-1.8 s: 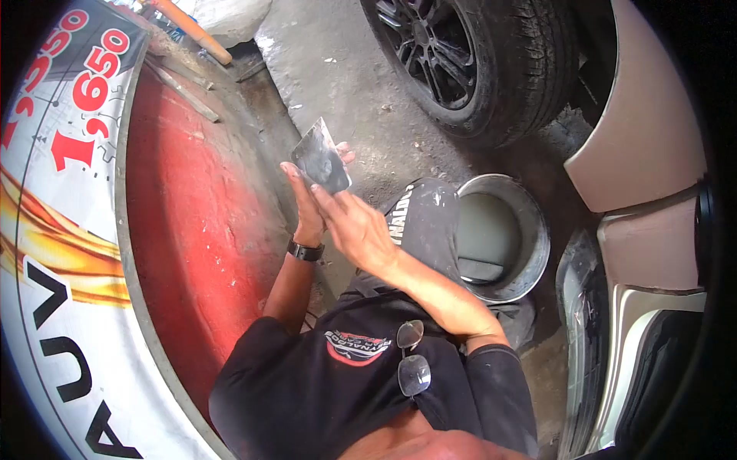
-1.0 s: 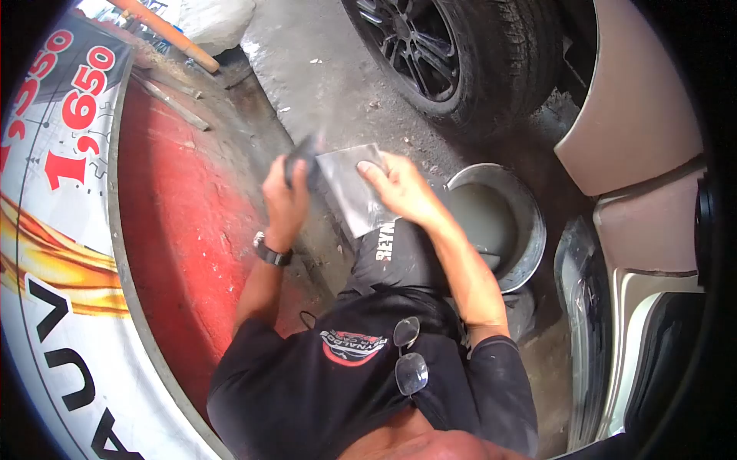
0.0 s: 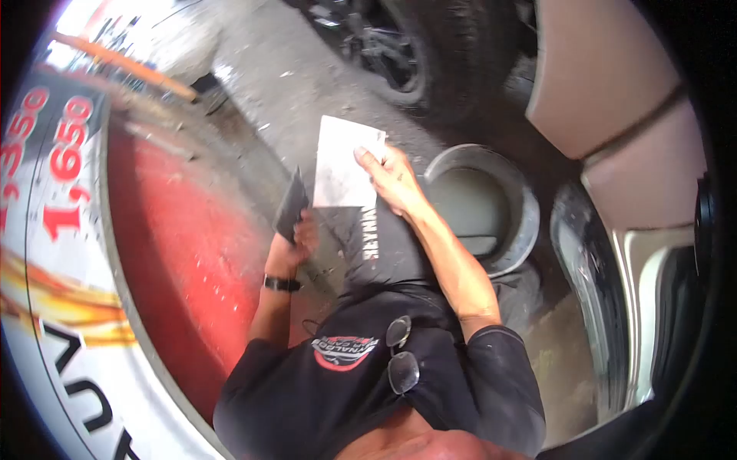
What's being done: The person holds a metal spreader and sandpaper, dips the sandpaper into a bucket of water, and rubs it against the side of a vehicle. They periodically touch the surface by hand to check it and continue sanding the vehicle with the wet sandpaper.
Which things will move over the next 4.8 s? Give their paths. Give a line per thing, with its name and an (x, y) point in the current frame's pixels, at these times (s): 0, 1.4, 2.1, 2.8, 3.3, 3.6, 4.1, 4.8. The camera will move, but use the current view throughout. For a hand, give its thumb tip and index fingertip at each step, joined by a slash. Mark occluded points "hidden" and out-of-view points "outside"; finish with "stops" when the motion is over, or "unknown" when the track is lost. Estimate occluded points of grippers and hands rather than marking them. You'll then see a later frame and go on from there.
thin metal spreader: (293, 207) (425, 139) stops
shiny metal spreader: (348, 162) (525, 263) stops
left hand: (296, 212)/(302, 216) (417, 120)/(413, 123) (420, 121)/(423, 124) (420, 122)/(415, 125) (418, 123)/(415, 125) (416, 123)/(409, 124) (417, 122)/(412, 123) (425, 123)/(413, 123)
right hand: (357, 153)/(352, 152) (543, 259)/(531, 245) stops

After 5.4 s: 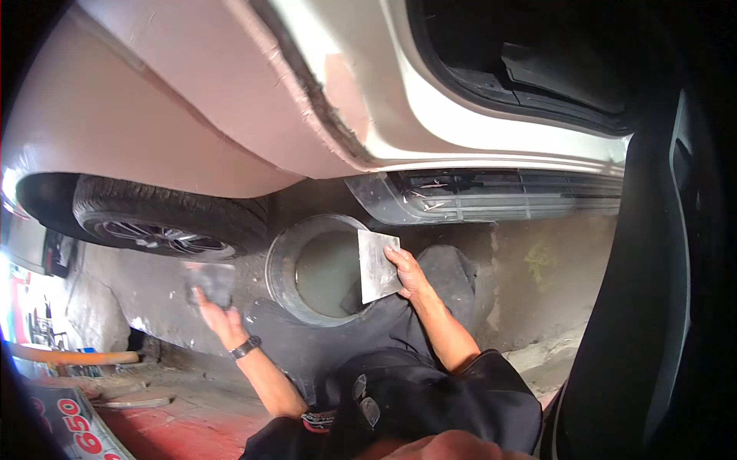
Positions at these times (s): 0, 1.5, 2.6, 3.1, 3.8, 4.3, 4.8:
thin metal spreader: (208, 284) (287, 246) (304, 241) stops
shiny metal spreader: (379, 266) (382, 238) (359, 205) stops
left hand: (195, 286)/(203, 279) (286, 248)/(285, 248) (302, 242)/(296, 238) (302, 242)/(295, 240) stops
right hand: (386, 247)/(374, 246) (388, 249)/(389, 232) (347, 239)/(374, 196) (348, 237)/(373, 194) stops

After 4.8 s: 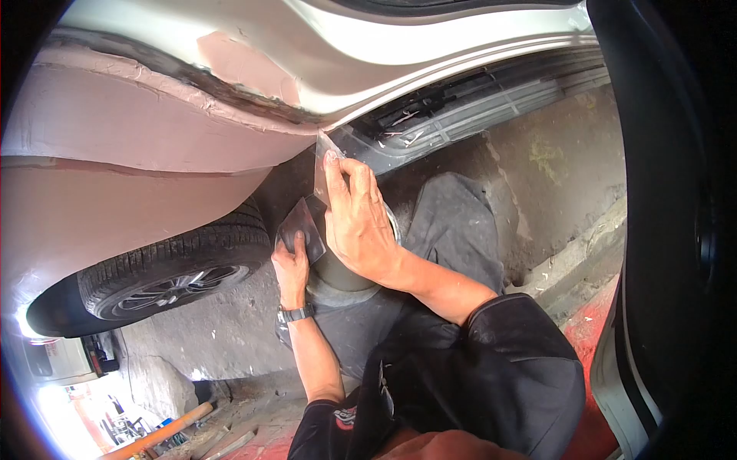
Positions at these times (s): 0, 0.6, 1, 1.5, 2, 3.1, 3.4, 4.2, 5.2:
thin metal spreader: (301, 230) (302, 230) (299, 230) (300, 232) (300, 232) (296, 230) (270, 233) (281, 235) (281, 233)
shiny metal spreader: (325, 166) (336, 168) (318, 189) (346, 180) (337, 207) (336, 290) (332, 267) (73, 159) (73, 155)
left hand: (300, 231)/(293, 238) (300, 233)/(294, 236) (299, 233)/(294, 234) (300, 234)/(297, 234) (300, 234)/(296, 233) (295, 237)/(292, 237) (274, 238)/(272, 240) (276, 237)/(278, 239) (276, 236)/(278, 239)
right hand: (338, 208)/(335, 150) (346, 210)/(345, 156) (361, 197)/(325, 187) (385, 196)/(360, 179) (371, 214)/(348, 200) (336, 268)/(325, 272) (338, 242)/(321, 244) (100, 111)/(79, 113) (91, 110)/(79, 102)

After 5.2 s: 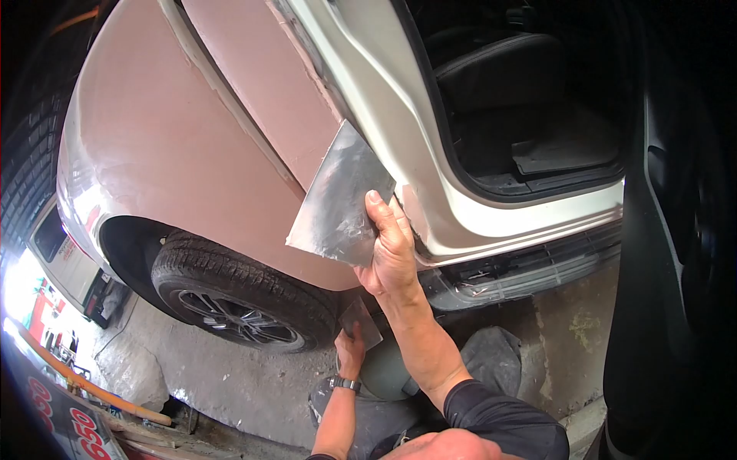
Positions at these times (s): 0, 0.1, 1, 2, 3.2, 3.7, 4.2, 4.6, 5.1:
thin metal spreader: (360, 324) (360, 324) (360, 325) (361, 324) (382, 369) (410, 356) (445, 333) (460, 338) (475, 333)
shiny metal spreader: (343, 198) (343, 199) (350, 197) (346, 199) (411, 365) (439, 351) (470, 330) (478, 335) (489, 333)
left hand: (357, 324)/(355, 328) (357, 323)/(355, 328) (358, 323)/(356, 328) (359, 323)/(356, 327) (372, 341)/(379, 333) (374, 158)/(287, 100) outside (362, 101)/(275, 33) outside
right hand: (373, 193)/(356, 177) (375, 193)/(356, 177) (379, 192)/(358, 177) (370, 194)/(352, 179) (420, 354)/(411, 350) (447, 338)/(435, 331) (480, 320)/(471, 311) (487, 326)/(476, 317) (496, 326)/(487, 319)

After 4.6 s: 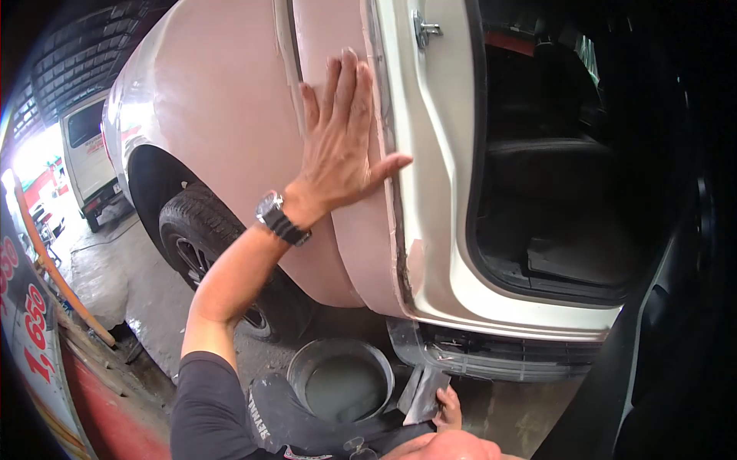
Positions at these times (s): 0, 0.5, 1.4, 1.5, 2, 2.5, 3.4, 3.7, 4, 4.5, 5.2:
thin metal spreader: (410, 391) (425, 393) (421, 395) (422, 395) (417, 393) (416, 392) (415, 395) stops
left hand: (411, 155)/(363, 64) outside (408, 86)/(342, 8) outside outside (483, 69)/(368, 4) (432, 99)/(356, 17) outside (415, 39)/outside (423, 186)/(366, 100) outside

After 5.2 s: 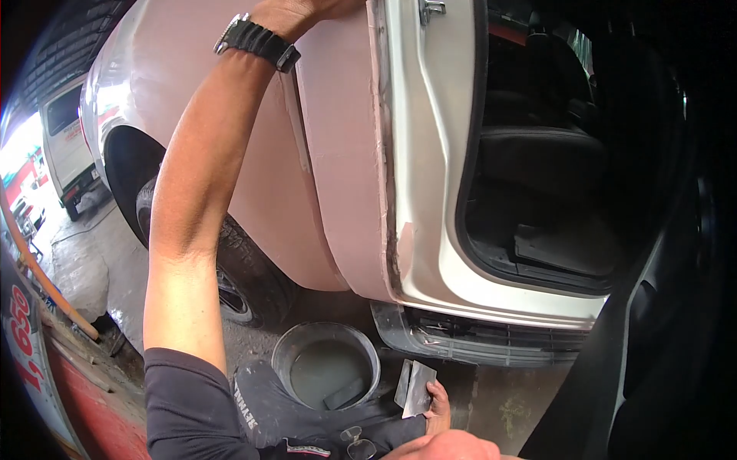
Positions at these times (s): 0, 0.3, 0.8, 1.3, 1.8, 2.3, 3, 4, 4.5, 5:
left hand: outside (419, 42)/outside (424, 126)/(371, 20) outside (427, 186)/(368, 101) (406, 281)/(365, 218) unknown

